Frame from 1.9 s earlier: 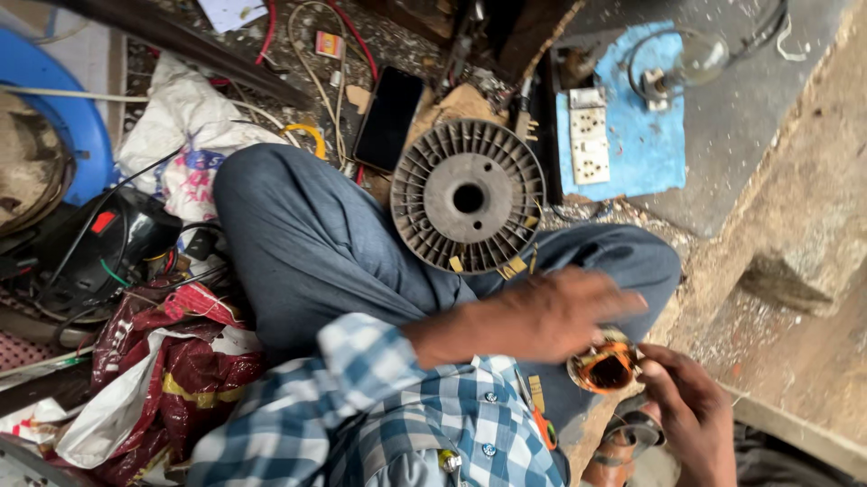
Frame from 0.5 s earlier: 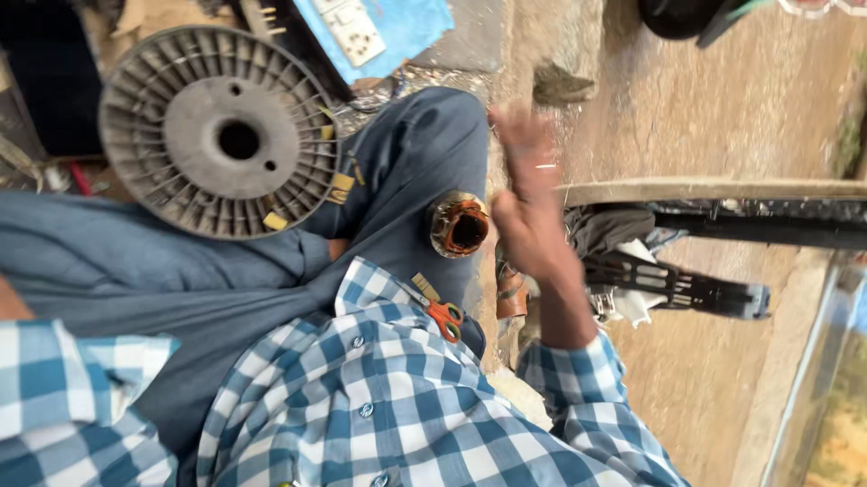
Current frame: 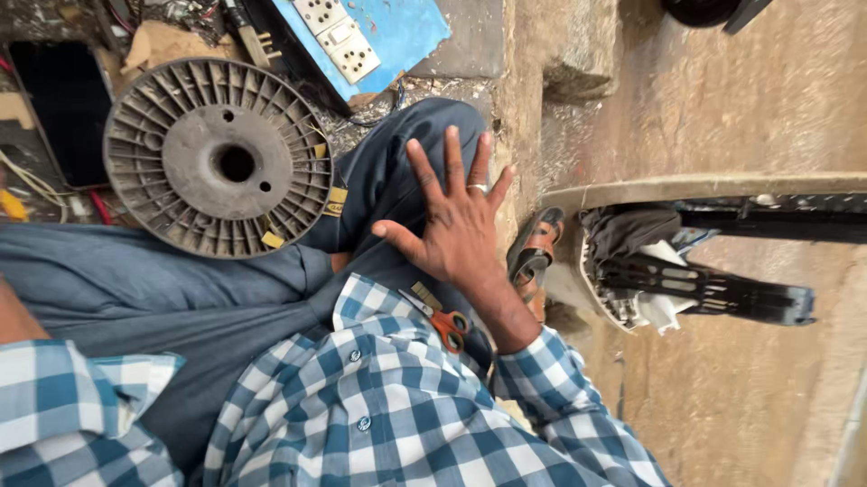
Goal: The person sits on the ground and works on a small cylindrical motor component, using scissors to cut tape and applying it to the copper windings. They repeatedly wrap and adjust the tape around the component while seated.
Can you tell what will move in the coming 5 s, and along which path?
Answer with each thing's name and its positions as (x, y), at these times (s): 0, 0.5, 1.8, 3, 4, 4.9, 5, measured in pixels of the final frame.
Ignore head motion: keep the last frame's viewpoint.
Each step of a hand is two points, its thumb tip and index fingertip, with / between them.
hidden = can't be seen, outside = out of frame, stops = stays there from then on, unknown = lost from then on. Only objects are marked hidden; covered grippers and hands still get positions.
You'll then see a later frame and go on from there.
small motor stator with copper windings: (456, 239) (456, 239) (452, 219) (459, 213) stops
orange-handled scissors: (443, 323) (443, 323) (443, 323) (438, 319) (424, 301) (413, 299) (410, 299)
printed yellow tape strip: (335, 202) (335, 202) (335, 202) (373, 246) (368, 226) (382, 234) (386, 237)
right hand: (377, 231)/(415, 144) (508, 252)/(503, 242) (473, 233)/(468, 192) (451, 338)/(445, 316) (430, 329)/(415, 277) (415, 343)/(400, 283) (414, 341)/(398, 282)

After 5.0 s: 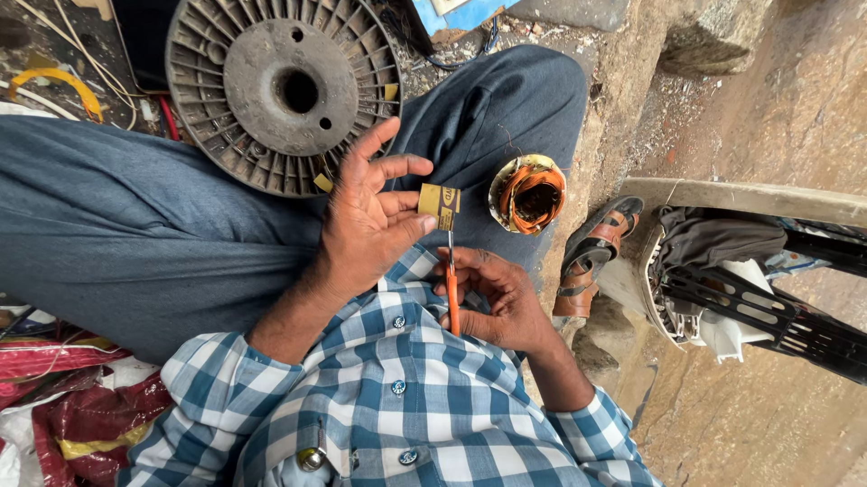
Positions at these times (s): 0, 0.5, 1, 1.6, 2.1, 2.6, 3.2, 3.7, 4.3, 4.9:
small motor stator with copper windings: (527, 193) (527, 193) (527, 193) (527, 193) (527, 193) (527, 193) (527, 193) (527, 193) (530, 199) (522, 213)
orange-handled scissors: (451, 280) (446, 275) (446, 276) (448, 277) (447, 272) (440, 275) (450, 279) (453, 300) (488, 304) (488, 304)
printed yellow tape strip: (439, 204) (440, 205) (433, 207) (439, 210) (443, 216) (436, 226) (441, 242) (439, 186) hidden hidden
small yellow tape piece: hidden hidden hidden hidden hidden hidden hidden (395, 230) (482, 176) (481, 184)
left hand: (430, 219)/(391, 120) (428, 217)/(388, 132) (429, 219)/(391, 132) (435, 225)/(407, 130) (435, 235)/(416, 143) (430, 226)/(430, 202) (433, 247)/(436, 226) (391, 212)/(405, 205) (476, 167)/(492, 155) (473, 200)/(490, 188)
right hand: (446, 321)/(442, 254) (441, 305)/(436, 249) (443, 312)/(437, 252) (448, 310)/(439, 253) (442, 305)/(438, 251) (433, 306)/(432, 251) (436, 306)/(439, 250) (465, 325)/(460, 309) (532, 225)/(558, 206) (520, 228)/(531, 195)

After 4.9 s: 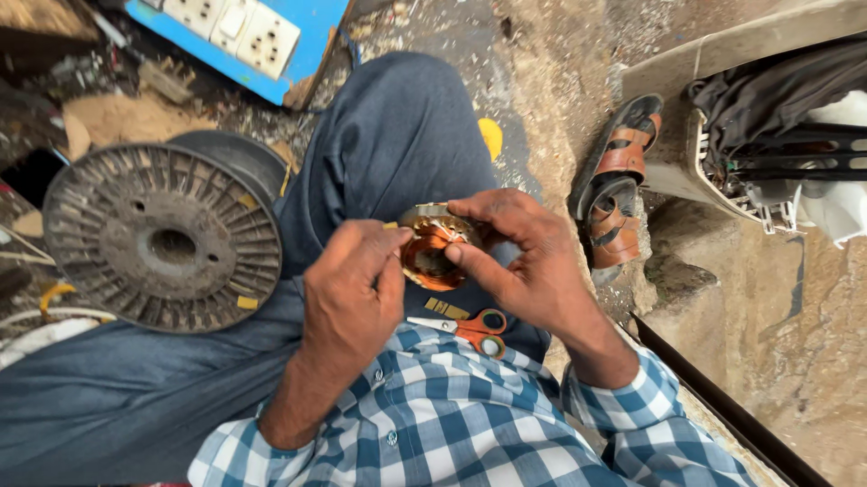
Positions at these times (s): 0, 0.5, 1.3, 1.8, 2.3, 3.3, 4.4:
small yellow tape piece: (392, 227) (372, 220) (403, 193) (412, 194) (427, 200) (405, 223) (406, 225)
left hand: (392, 246)/(402, 227) (369, 224)/(370, 191) (421, 235)/(414, 208) (431, 225)/(424, 213) (439, 231)/(429, 226) (424, 260)/(415, 237) (434, 248)/(417, 245)
right hand: (454, 251)/(456, 206) (442, 236)/(441, 201) (473, 202)/(477, 190) (501, 237)/(497, 219) (483, 225)/(479, 202) (466, 256)/(469, 247) (468, 233)/(451, 224)

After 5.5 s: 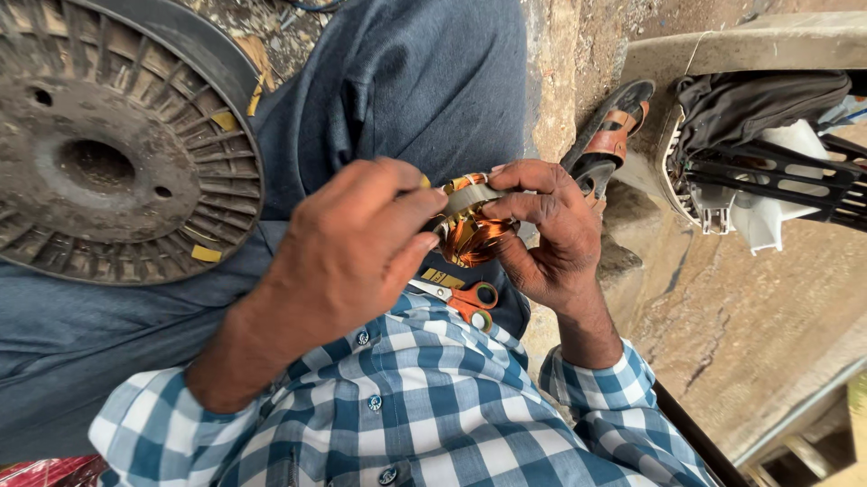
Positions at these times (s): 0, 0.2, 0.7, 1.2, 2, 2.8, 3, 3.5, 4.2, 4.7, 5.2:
small yellow tape piece: (424, 181) hidden hidden hidden (455, 227) (444, 211) (435, 201) (448, 211) (482, 197) (473, 200) (446, 200)
left hand: (430, 231)/(434, 199) (428, 240)/(433, 228) (384, 251)/(383, 229) (453, 246)/(470, 226) (467, 253)/(457, 232) (460, 237)/(448, 219) (447, 228)/(440, 205) (440, 196)/(452, 180) (463, 216)/(478, 193) (456, 209)/(469, 187) (443, 249)/(447, 213)
right hand: (492, 226)/(495, 208) (496, 234)/(499, 216) (492, 225)/(491, 211) (481, 234)/(496, 222) (485, 228)/(497, 220) (485, 207)/(486, 198) (485, 204)/(488, 192) (486, 225)/(499, 184) (486, 226)/(495, 203) (469, 240)/(476, 219) (470, 238)/(479, 217)

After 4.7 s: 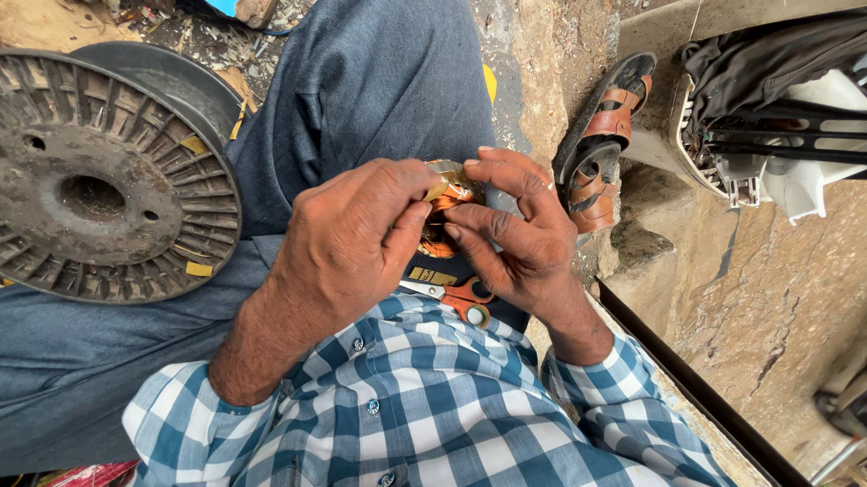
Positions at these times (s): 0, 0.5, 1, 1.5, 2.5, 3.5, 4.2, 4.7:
small yellow tape piece: (436, 189) (409, 192) (393, 202) (359, 180) hidden (451, 215) (445, 220) (437, 234)
left hand: (422, 201)/(428, 176) (413, 242)/(409, 205) (420, 227)/(399, 220) (358, 191)/(356, 150) (420, 204)/(428, 191) (420, 215)/(424, 222) (442, 215)/(441, 200) (423, 238)/(430, 216)
right hand: (448, 232)/(451, 210) (448, 229)/(450, 207) (441, 217)/(445, 189) (450, 209)/(447, 196) (451, 217)/(455, 204) (462, 212)/(464, 192) (449, 233)/(458, 209) (443, 245)/(451, 223)

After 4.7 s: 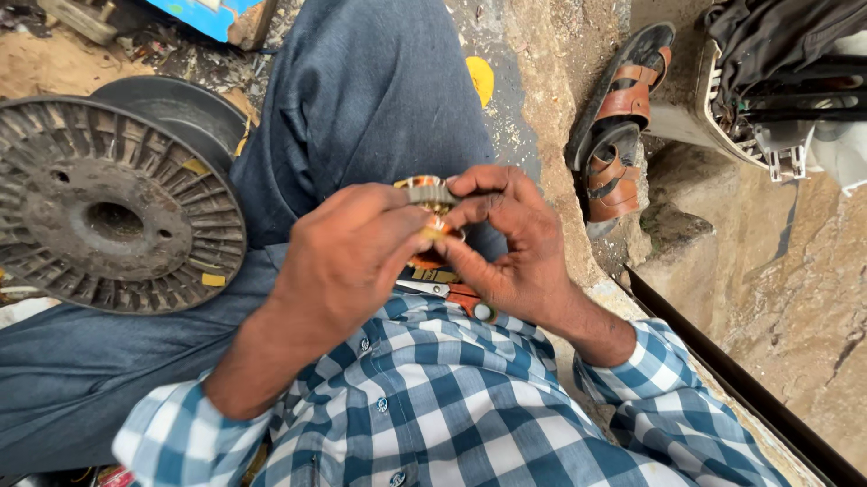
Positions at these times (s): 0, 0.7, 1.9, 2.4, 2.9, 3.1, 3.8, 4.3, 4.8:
small motor stator with copper windings: (429, 221) (423, 232) (471, 177) (489, 166) (444, 159) (448, 158) (447, 147) (453, 155) (453, 163)
left hand: (415, 239)/(419, 217) (418, 256)/(420, 245) (439, 185)/(441, 171) (463, 160)/(468, 152) (426, 132)/(421, 138) (421, 172)/(422, 159) (440, 165)/(428, 154) (424, 170)/(422, 138) (433, 168)/(430, 154)
right hand: (439, 244)/(446, 221) (439, 265)/(445, 244) (473, 166)/(464, 140) (486, 153)/(478, 124) (453, 115)/(455, 107) (452, 114)/(447, 105) (450, 117)/(449, 114) stops

